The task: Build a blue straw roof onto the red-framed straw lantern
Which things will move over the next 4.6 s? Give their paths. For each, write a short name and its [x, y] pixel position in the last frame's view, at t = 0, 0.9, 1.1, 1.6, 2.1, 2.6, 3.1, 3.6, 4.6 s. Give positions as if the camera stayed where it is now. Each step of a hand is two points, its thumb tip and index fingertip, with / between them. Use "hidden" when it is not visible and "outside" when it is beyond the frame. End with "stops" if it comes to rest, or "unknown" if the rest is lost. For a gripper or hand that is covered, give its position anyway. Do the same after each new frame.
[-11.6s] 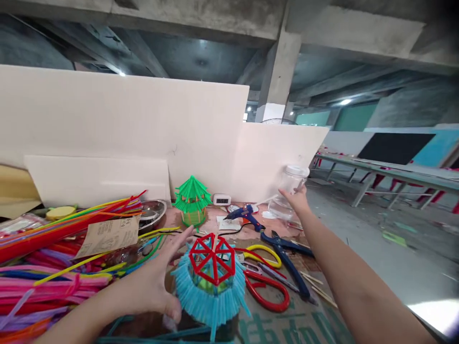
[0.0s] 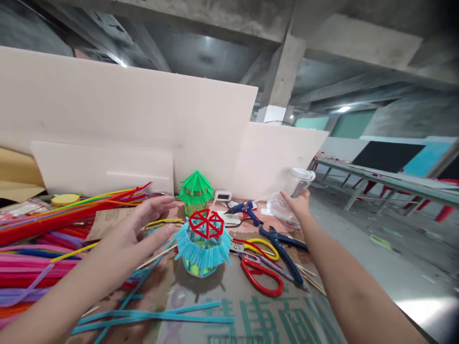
red-framed straw lantern with blue roof: [204, 243] [203, 252] [203, 253] [209, 283] [209, 286] [210, 291] [208, 292] [209, 291] [214, 291]

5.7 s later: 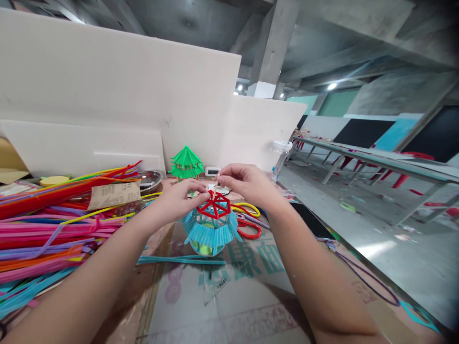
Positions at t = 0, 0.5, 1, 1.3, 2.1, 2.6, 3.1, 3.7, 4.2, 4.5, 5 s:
red-framed straw lantern with blue roof: [211, 225] [210, 227] [211, 227] [211, 227] [203, 221] [200, 217] [200, 217] [200, 217] [202, 222] stops
left hand: [210, 194]/[210, 194] [211, 195]/[215, 203] [212, 197]/[215, 202] [212, 197]/[215, 203] [203, 192]/[205, 202] [199, 180]/[198, 186] [203, 175]/[201, 179] [195, 182]/[196, 183] [205, 195]/[203, 205] [205, 196]/[202, 204] [207, 196]/[206, 202]
right hand: [217, 179]/[215, 183] [217, 176]/[210, 176] [215, 178]/[212, 182] [215, 177]/[212, 182] [220, 172]/[216, 167] [221, 166]/[220, 176] [216, 172]/[205, 177] [209, 176]/[205, 173] [203, 182]/[202, 186] [205, 185]/[202, 190] [205, 187]/[202, 191]

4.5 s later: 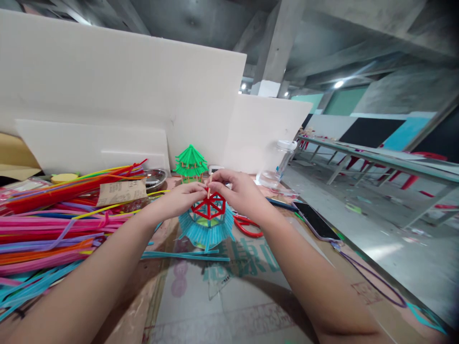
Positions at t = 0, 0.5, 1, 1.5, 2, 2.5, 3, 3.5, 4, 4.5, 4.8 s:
left hand: [211, 193]/[207, 202] [212, 193]/[211, 200] [212, 193]/[215, 201] [209, 186]/[208, 191] [216, 187]/[215, 189] [205, 183]/[204, 188] [213, 195]/[215, 204] [216, 201]/[215, 208] stops
right hand: [210, 183]/[208, 188] [211, 184]/[207, 189] [214, 178]/[208, 177] [227, 169]/[219, 164] [226, 171]/[218, 166] [221, 173]/[215, 170] [222, 189]/[219, 192] [217, 178]/[214, 181] [219, 182]/[219, 186] stops

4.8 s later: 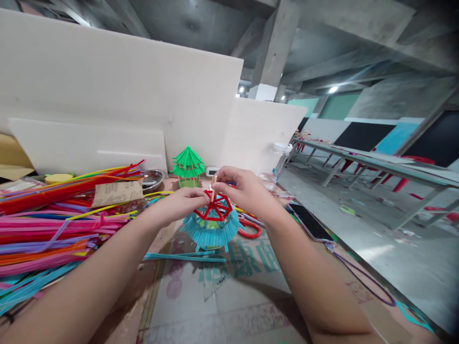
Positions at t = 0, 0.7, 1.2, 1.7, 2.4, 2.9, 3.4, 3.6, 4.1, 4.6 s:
left hand: [212, 200]/[209, 207] [208, 200]/[208, 207] [209, 207]/[209, 217] [209, 208]/[211, 217] [212, 209]/[213, 218] [208, 205]/[209, 214] [211, 209]/[212, 220] [210, 209]/[212, 219] [209, 208]/[211, 216] [208, 207]/[211, 215]
right hand: [214, 185]/[216, 188] [222, 175]/[215, 177] [214, 195]/[215, 198] [217, 183]/[220, 192] [213, 193]/[211, 196] [225, 175]/[222, 179] [220, 194]/[218, 200] [220, 186]/[223, 193] [238, 161]/[240, 172] [233, 172]/[232, 174]

